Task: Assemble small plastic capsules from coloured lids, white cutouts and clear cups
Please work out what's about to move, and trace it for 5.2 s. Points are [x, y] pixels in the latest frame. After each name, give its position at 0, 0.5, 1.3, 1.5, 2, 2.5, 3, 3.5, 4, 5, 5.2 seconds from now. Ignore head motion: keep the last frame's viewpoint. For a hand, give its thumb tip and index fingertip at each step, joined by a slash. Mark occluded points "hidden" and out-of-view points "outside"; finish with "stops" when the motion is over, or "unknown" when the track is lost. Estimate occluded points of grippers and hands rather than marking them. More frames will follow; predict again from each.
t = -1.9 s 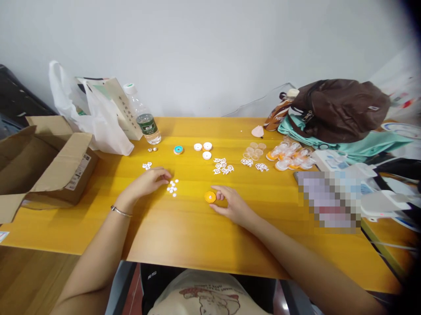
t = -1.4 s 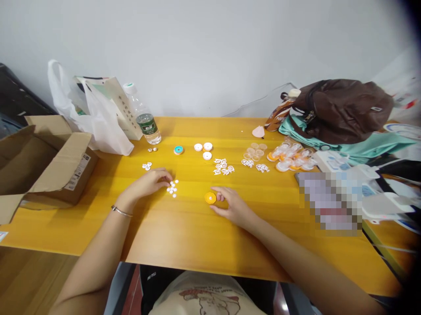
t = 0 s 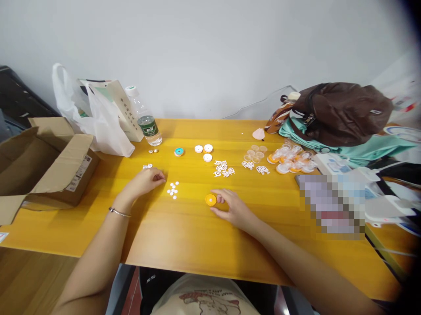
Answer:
small white disc: [164, 180] [164, 179] [163, 177] [188, 185] [195, 189] [202, 194] [210, 198] stops
left hand: [163, 181]/[163, 181] [162, 182]/[163, 182] [165, 178]/[165, 178] [185, 186]/[186, 186] [206, 200]/[208, 200] [207, 201]/[210, 199] [207, 202]/[212, 193] [208, 203]/[212, 194] [206, 203]/[210, 199] stops

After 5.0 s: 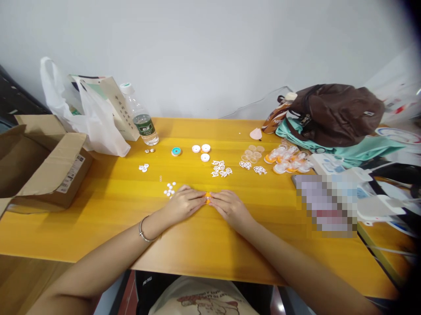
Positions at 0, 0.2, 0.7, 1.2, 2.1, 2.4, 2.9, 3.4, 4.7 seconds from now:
left hand: [203, 203]/[207, 201] [202, 203]/[207, 201] [201, 204]/[206, 200] [201, 203]/[206, 199] [164, 179]/[166, 179] [169, 185]/[172, 185] [169, 185]/[170, 187] [171, 184]/[173, 185] [181, 187]/[186, 183]
right hand: [212, 204]/[206, 202] [212, 204]/[206, 202] [212, 203]/[207, 203] [211, 203]/[209, 200] [211, 207]/[208, 190] [211, 206]/[208, 193] stops

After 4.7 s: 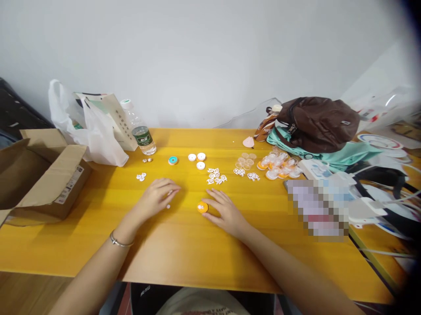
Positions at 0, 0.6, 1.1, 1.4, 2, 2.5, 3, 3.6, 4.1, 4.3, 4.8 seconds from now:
small white disc: hidden hidden [175, 191] [202, 209] hidden hidden hidden [205, 205] stops
left hand: [177, 194]/[182, 191] [173, 192]/[174, 192] [173, 193]/[178, 193] [198, 212]/[203, 208] [197, 212]/[201, 206] [198, 212]/[201, 209] [198, 212]/[202, 210] [201, 213]/[202, 205] [198, 208]/[205, 201] stops
right hand: [206, 214]/[202, 201] [205, 215]/[203, 198] [207, 212]/[205, 195] [207, 217]/[203, 210] [212, 208]/[207, 208] [210, 211]/[204, 210] [210, 212]/[204, 211] [210, 206]/[208, 198] [206, 211]/[206, 200] [206, 212]/[206, 200] [209, 204]/[205, 198]

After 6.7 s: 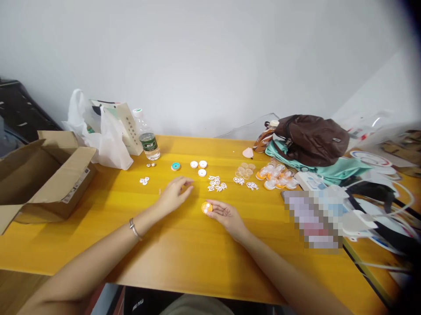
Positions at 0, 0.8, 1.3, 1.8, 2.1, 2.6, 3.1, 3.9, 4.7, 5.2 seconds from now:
orange round lid: [207, 207] [209, 208] [210, 208] [210, 207] [210, 208] [210, 211] [208, 208] [205, 216] [205, 226] [207, 228]
white round cap: [194, 164] [191, 180] [192, 197] [190, 193] [200, 206] [204, 209] [199, 204] hidden [193, 206] [194, 205]
small white disc: [206, 210] [207, 211] [208, 211] [208, 210] [209, 211] [208, 211] [207, 211] [203, 219] [204, 231] [206, 232]
left hand: [190, 186]/[193, 181] [186, 179]/[194, 172] [188, 198]/[196, 190] [186, 196]/[193, 186] [200, 213]/[203, 198] [204, 217]/[207, 203] [199, 208]/[201, 199] [201, 214]/[207, 212] [198, 225]/[203, 226] [199, 225]/[206, 228]
right hand: [208, 213]/[206, 201] [210, 215]/[208, 202] [211, 214]/[209, 201] [211, 214]/[209, 201] [210, 216]/[208, 202] [208, 219]/[205, 204] [209, 215]/[209, 203] [207, 221]/[203, 209] [208, 233]/[200, 221] [211, 235]/[203, 230]

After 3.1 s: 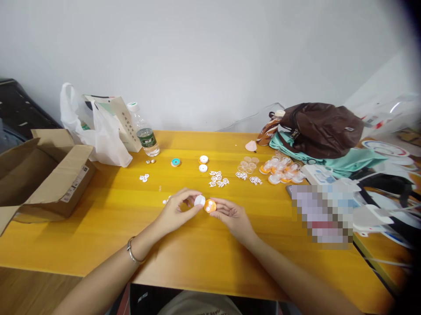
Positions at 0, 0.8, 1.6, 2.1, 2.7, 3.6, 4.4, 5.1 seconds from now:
orange round lid: [210, 206] [207, 214] [207, 224] [208, 227] [207, 224] hidden [208, 211] [209, 208]
small white disc: [208, 208] [205, 216] [206, 229] [207, 230] [207, 228] hidden [208, 214] [208, 211]
small white disc: [211, 203] hidden hidden hidden [208, 221] hidden [210, 208] [211, 206]
left hand: [200, 206]/[202, 197] [202, 212]/[209, 210] [199, 223]/[204, 224] [200, 224]/[207, 226] [202, 218]/[206, 219] [207, 217]/[205, 213] [205, 208]/[204, 203] [207, 211]/[204, 205]
right hand: [211, 213]/[210, 200] [209, 219]/[204, 206] [210, 231]/[202, 219] [213, 234]/[205, 228] [213, 231]/[203, 220] unknown

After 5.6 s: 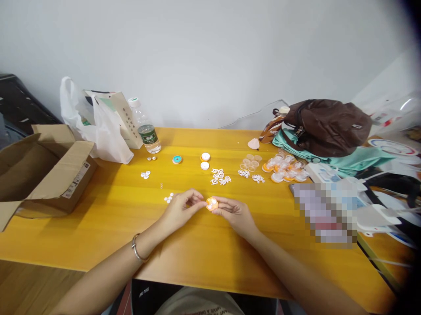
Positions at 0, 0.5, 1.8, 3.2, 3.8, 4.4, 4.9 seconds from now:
white round cap: hidden [200, 200] [205, 212] [204, 206] stops
white patterned cutout: hidden hidden hidden [257, 178] [251, 179] [219, 202] [215, 197]
white patterned cutout: hidden hidden hidden hidden hidden [215, 180] [208, 185]
left hand: [204, 204]/[203, 200] [199, 203]/[205, 194] [205, 220]/[211, 204] [205, 214]/[210, 200] [205, 199]/[207, 190] [215, 184]/[217, 182] [208, 183]/[213, 183]
right hand: [214, 210]/[212, 198] [218, 206]/[216, 195] [210, 218]/[207, 203] [254, 179]/[255, 172] [251, 183]/[247, 183] [225, 209]/[221, 208] [220, 203]/[221, 199]

